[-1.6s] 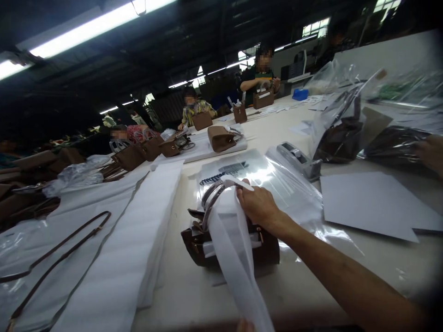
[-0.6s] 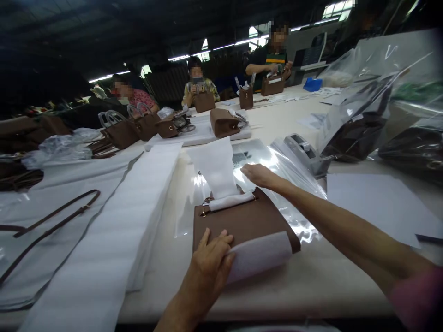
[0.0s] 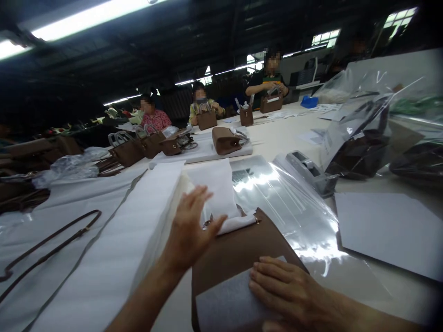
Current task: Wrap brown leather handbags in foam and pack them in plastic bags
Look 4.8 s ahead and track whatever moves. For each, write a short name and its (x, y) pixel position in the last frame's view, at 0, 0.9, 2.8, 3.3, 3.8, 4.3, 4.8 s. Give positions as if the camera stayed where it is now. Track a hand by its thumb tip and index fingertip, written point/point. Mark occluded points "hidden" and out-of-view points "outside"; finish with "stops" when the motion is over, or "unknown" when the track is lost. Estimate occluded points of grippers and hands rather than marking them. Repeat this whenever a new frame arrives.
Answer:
brown leather handbag: (246, 272) (245, 271) (238, 255) (228, 271) (229, 274) (232, 273) (227, 274)
white foam wrap sheet: (228, 249) (248, 251) (250, 248) (240, 252) (241, 252) (244, 252) (238, 259)
piece of clear tape: hidden hidden (337, 193) (275, 269) (282, 286) hidden hidden
left hand: (225, 215)/(216, 195) (263, 265)/(267, 257) (278, 296)/(283, 286) (274, 301)/(283, 289) (275, 297)/(279, 290) (278, 302)/(284, 288) outside
right hand: (267, 324)/(249, 287) (282, 277)/(279, 256) (337, 193)/(341, 198) (277, 270)/(285, 279) (282, 291)/(293, 273) (294, 308)/(311, 303) (250, 247)/(246, 230)

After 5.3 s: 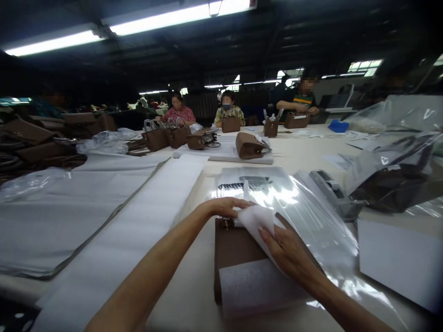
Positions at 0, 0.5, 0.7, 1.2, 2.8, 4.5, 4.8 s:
brown leather handbag: (258, 258) (262, 257) (264, 255) (270, 260) hidden hidden (257, 255)
white foam wrap sheet: (264, 247) (258, 235) (264, 245) (267, 253) hidden hidden (257, 255)
piece of clear tape: hidden hidden hidden hidden hidden (367, 211) (335, 221)
left hand: (236, 212)/(249, 208) (226, 215)/(229, 216) (220, 245)/(216, 245) (236, 275)/(233, 281) unknown
right hand: (260, 229)/(257, 232) (253, 252)/(237, 231) (252, 253)/(236, 232) (254, 264)/(237, 242) unknown

